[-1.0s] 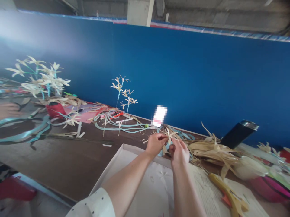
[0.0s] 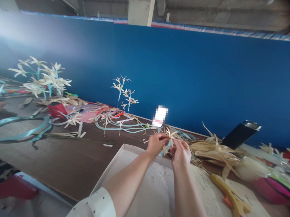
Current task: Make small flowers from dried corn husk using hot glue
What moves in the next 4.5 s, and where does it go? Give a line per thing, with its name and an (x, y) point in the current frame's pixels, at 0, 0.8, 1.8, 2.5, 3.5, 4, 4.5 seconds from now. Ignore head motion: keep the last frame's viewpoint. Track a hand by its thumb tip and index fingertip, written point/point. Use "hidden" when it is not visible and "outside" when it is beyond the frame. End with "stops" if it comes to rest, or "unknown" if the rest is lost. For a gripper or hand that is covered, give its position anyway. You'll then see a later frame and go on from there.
small corn husk flower on a thin stem: (171, 136) (172, 137) (171, 137) (171, 136) (169, 135) (169, 135) (166, 132)
right hand: (174, 137)/(178, 142) (175, 138)/(179, 142) (176, 138)/(178, 142) (175, 139)/(176, 141) (171, 137)/(172, 138) (169, 137)/(170, 136) (171, 141)/(174, 134)

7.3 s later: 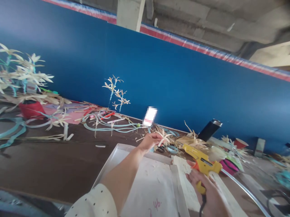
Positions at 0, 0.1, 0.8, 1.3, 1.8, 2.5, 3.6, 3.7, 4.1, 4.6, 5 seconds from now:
yellow hot glue gun: (203, 163) (196, 162) (188, 159) (189, 160) (189, 160) (189, 160) (190, 161) (191, 162) (191, 163) (189, 162) (189, 162)
right hand: (194, 170)/(192, 166) (189, 169)/(188, 166) (181, 163)/(179, 162) (182, 163)/(180, 164) (181, 163)/(182, 167) (179, 164)/(181, 167) (181, 164)/(181, 167) (181, 165)/(181, 168) (183, 165)/(181, 165) (181, 164)/(179, 164) (180, 163)/(180, 165)

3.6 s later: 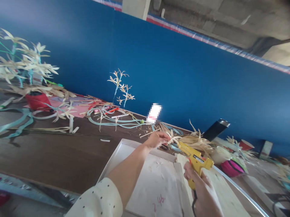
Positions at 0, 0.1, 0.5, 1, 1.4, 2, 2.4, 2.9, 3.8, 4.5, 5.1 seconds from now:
yellow hot glue gun: (197, 161) (198, 162) (199, 162) (196, 161) (196, 161) (195, 161) (195, 160) (194, 158) (193, 158) (194, 160) (213, 174)
right hand: (188, 163)/(187, 166) (188, 164)/(187, 166) (191, 164)/(187, 164) (189, 163)/(185, 163) (187, 162)/(186, 163) (186, 162)/(186, 166) (186, 163)/(188, 169) (185, 159)/(188, 170) (185, 160)/(187, 170) (189, 161)/(182, 158) (208, 170)/(209, 175)

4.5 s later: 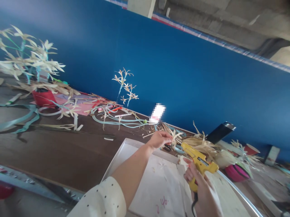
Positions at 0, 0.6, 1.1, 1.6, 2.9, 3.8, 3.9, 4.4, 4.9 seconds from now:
yellow hot glue gun: (200, 163) (218, 178) (218, 180) (216, 182) stops
left hand: (176, 141)/(173, 139) (175, 140)/(172, 140) (175, 140)/(173, 141) (175, 141)/(173, 141) (172, 140)/(172, 139) (168, 134)/(169, 134) (168, 134)/(170, 135) (168, 135)/(171, 136) (169, 136)/(172, 136)
right hand: (194, 164)/(187, 161) (213, 174)/(213, 179) (216, 174)/(215, 179) unknown

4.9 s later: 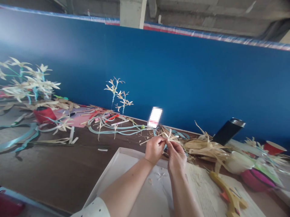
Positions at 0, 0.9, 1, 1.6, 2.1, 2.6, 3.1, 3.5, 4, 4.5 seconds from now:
small corn husk flower on a thin stem: (170, 138) (170, 139) (171, 139) (174, 138) (172, 137) (172, 138) (164, 139) stops
left hand: (165, 141)/(168, 141) (164, 141)/(168, 141) (166, 142)/(170, 142) (168, 144)/(173, 140) (170, 142)/(170, 140) (161, 133)/(163, 132) (163, 135)/(161, 138) stops
right hand: (168, 141)/(169, 142) (168, 141)/(169, 141) (169, 141)/(170, 141) (173, 141)/(174, 140) (171, 142)/(172, 140) (170, 141)/(171, 141) (163, 143)/(164, 142) stops

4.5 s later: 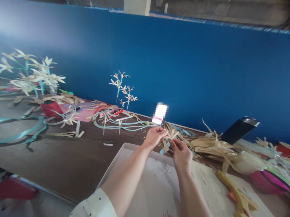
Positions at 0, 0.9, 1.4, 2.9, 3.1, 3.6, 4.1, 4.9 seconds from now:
left hand: (169, 131)/(167, 135) (164, 125)/(165, 130) (179, 125)/(179, 127) (175, 134)/(175, 135) (174, 134)/(174, 135) (172, 139)/(170, 139) (169, 140)/(171, 138) (167, 141)/(171, 140)

